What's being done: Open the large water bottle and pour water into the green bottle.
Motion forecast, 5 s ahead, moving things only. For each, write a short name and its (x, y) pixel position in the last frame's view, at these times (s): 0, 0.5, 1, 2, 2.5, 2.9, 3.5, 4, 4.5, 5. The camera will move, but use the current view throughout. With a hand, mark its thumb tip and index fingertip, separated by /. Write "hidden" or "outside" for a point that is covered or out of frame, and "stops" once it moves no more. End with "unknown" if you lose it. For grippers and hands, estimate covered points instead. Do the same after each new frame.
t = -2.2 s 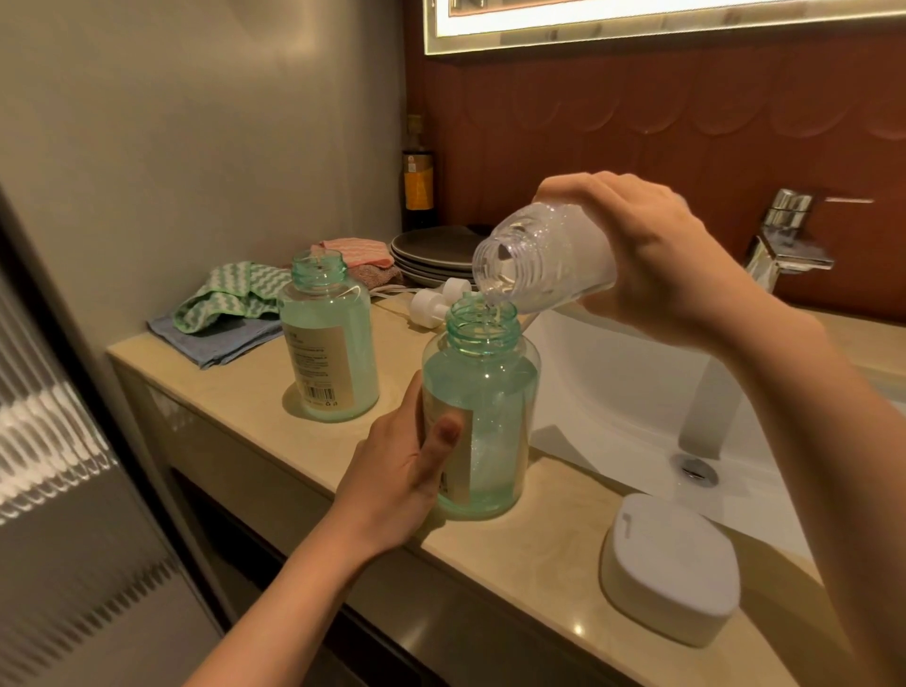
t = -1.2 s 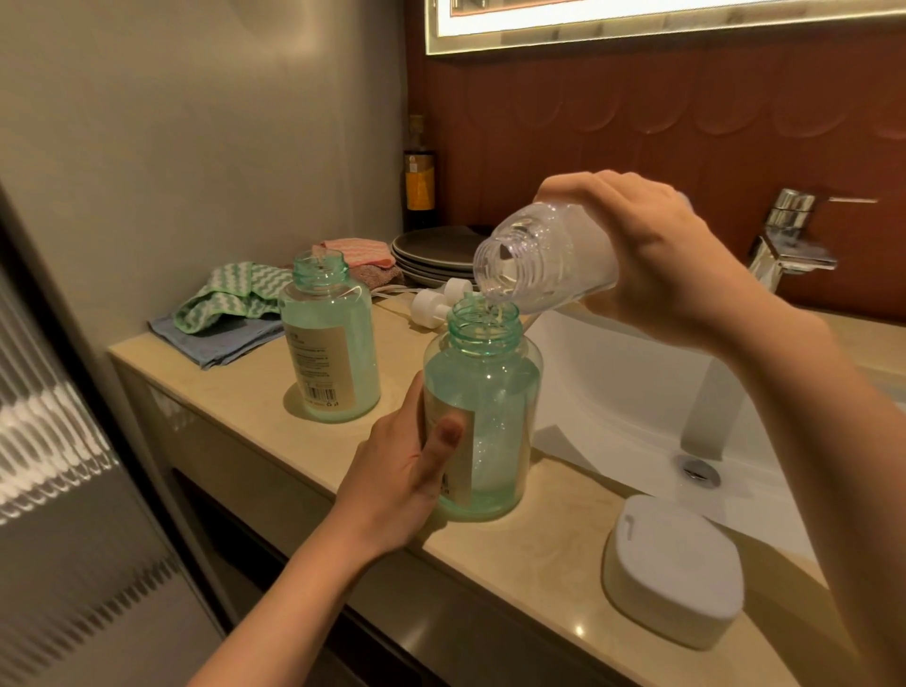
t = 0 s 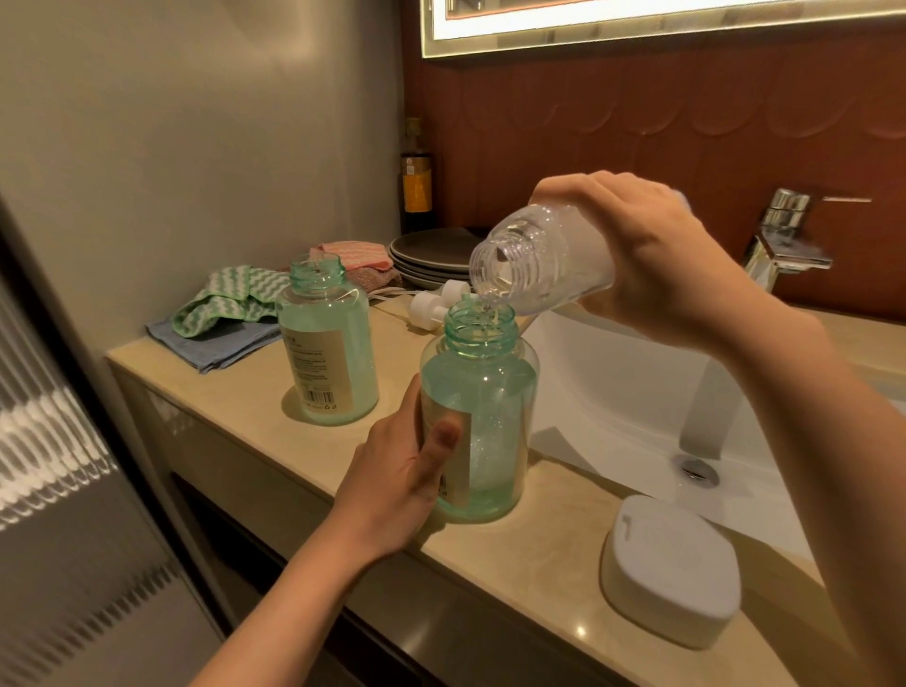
large clear plastic bottle: (571, 251) (571, 250) (573, 249) (559, 271) (577, 313) (590, 298) (582, 302) (579, 302) (590, 292) (606, 288)
green bottle with label: (477, 412) (479, 412) (480, 414) (479, 414) (484, 418) (458, 388) (397, 331) stops
green bottle with barcode label: (327, 343) (327, 343) (327, 343) (327, 343) (327, 343) (327, 343) (327, 343) (329, 344) (344, 411) (492, 408)
left hand: (452, 413)/(479, 366) (454, 412)/(477, 367) (452, 411)/(475, 365) (455, 411)/(476, 367) (529, 480)/(431, 319) (500, 445)/(402, 319) (423, 398)/(356, 357) (371, 379)/(294, 302) (399, 474)/(337, 352) (525, 458)/(487, 355)
right hand: (564, 298)/(530, 194) (562, 296)/(529, 191) (565, 297)/(530, 195) (566, 321)/(519, 202) (544, 370)/(550, 249) (552, 357)/(563, 228) (545, 367)/(550, 232) (549, 372)/(539, 230) (560, 363)/(550, 220) (572, 354)/(574, 220)

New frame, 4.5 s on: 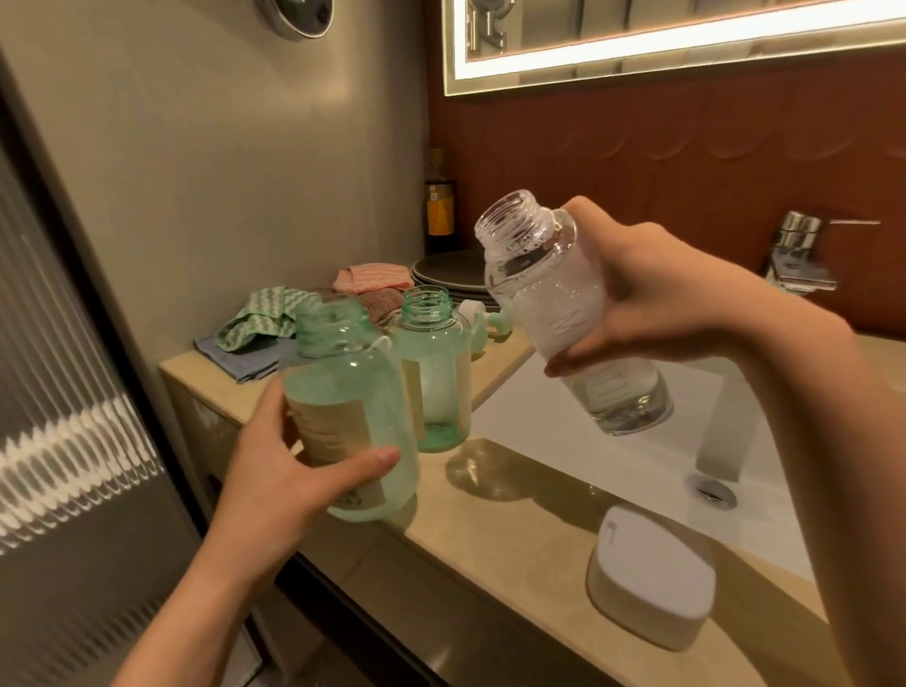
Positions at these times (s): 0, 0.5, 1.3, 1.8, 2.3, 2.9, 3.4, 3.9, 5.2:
large clear plastic bottle: (573, 314) (589, 311) (576, 292) (568, 292) (572, 286) (572, 277) (575, 275) stops
green bottle with barcode label: (350, 414) (481, 416) (473, 416) (486, 425) stops
left hand: (398, 471)/(351, 365) (513, 463)/(487, 370) (494, 479)/(476, 383) (529, 493)/(482, 380) (531, 490)/(486, 391) (527, 491)/(487, 392) (520, 496)/(484, 389) (476, 437)/(482, 376) (473, 425)/(490, 378)
right hand: (542, 378)/(541, 250) (557, 370)/(563, 250) (563, 363)/(540, 235) (573, 358)/(527, 240) (571, 320)/(524, 226) (585, 299)/(518, 229) (589, 298)/(518, 225) stops

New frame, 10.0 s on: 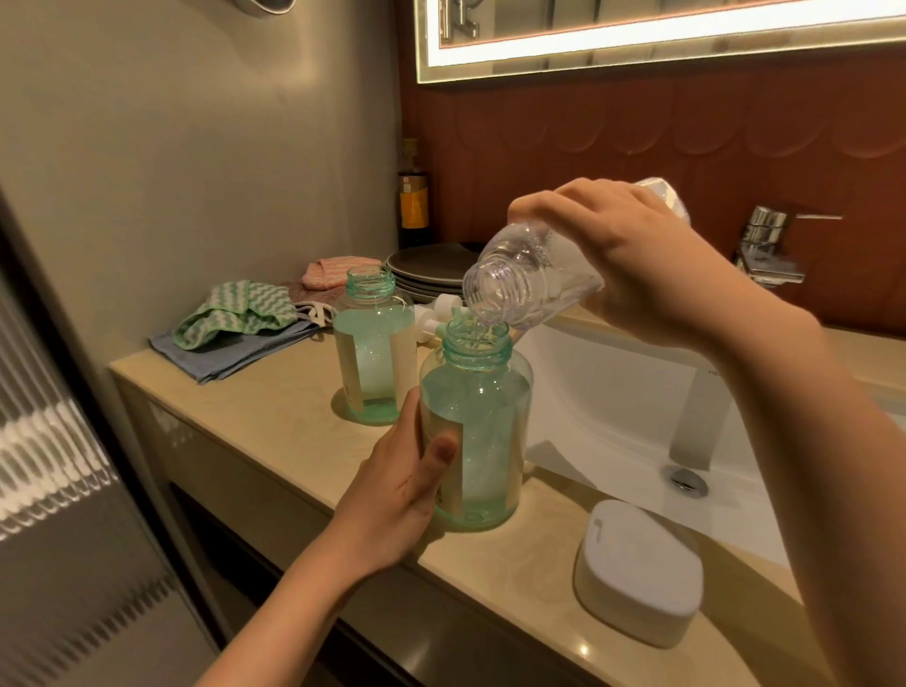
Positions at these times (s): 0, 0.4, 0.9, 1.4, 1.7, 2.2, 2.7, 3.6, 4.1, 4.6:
large clear plastic bottle: (572, 255) (572, 254) (573, 252) (575, 251) (575, 250) (576, 247) (579, 243) (583, 240) (584, 236) (587, 226)
right hand: (576, 285)/(507, 213) (581, 281)/(509, 213) (581, 283)/(506, 211) (588, 279)/(509, 211) (589, 275)/(508, 210) (588, 276)/(508, 210) (592, 272)/(509, 205) (602, 269)/(515, 205) (593, 269)/(515, 203) (602, 248)/(511, 197)

